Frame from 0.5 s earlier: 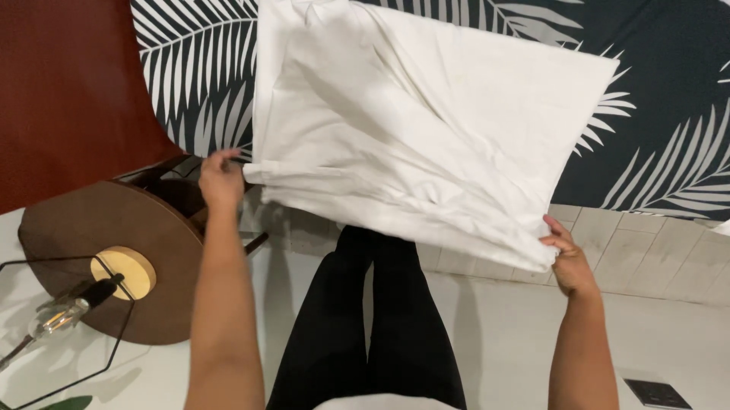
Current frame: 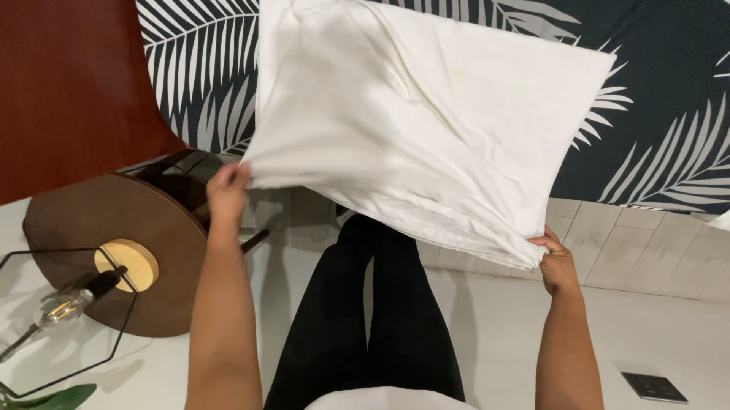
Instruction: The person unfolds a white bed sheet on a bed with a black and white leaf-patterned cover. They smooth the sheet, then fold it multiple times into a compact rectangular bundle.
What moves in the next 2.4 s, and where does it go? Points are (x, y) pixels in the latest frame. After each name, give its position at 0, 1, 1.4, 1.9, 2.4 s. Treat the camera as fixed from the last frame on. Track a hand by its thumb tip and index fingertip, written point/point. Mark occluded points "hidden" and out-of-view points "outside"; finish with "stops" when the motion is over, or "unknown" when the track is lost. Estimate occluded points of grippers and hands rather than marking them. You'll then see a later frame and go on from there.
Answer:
left hand: (250, 167)/(248, 168) (289, 76)/(262, 56) (256, 177)/(248, 185) (303, 181)/(324, 174) (273, 156)/(231, 153)
right hand: (533, 258)/(526, 240) (531, 255)/(526, 244) (536, 254)/(530, 239) (548, 256)/(555, 250) (598, 201)/(598, 195)

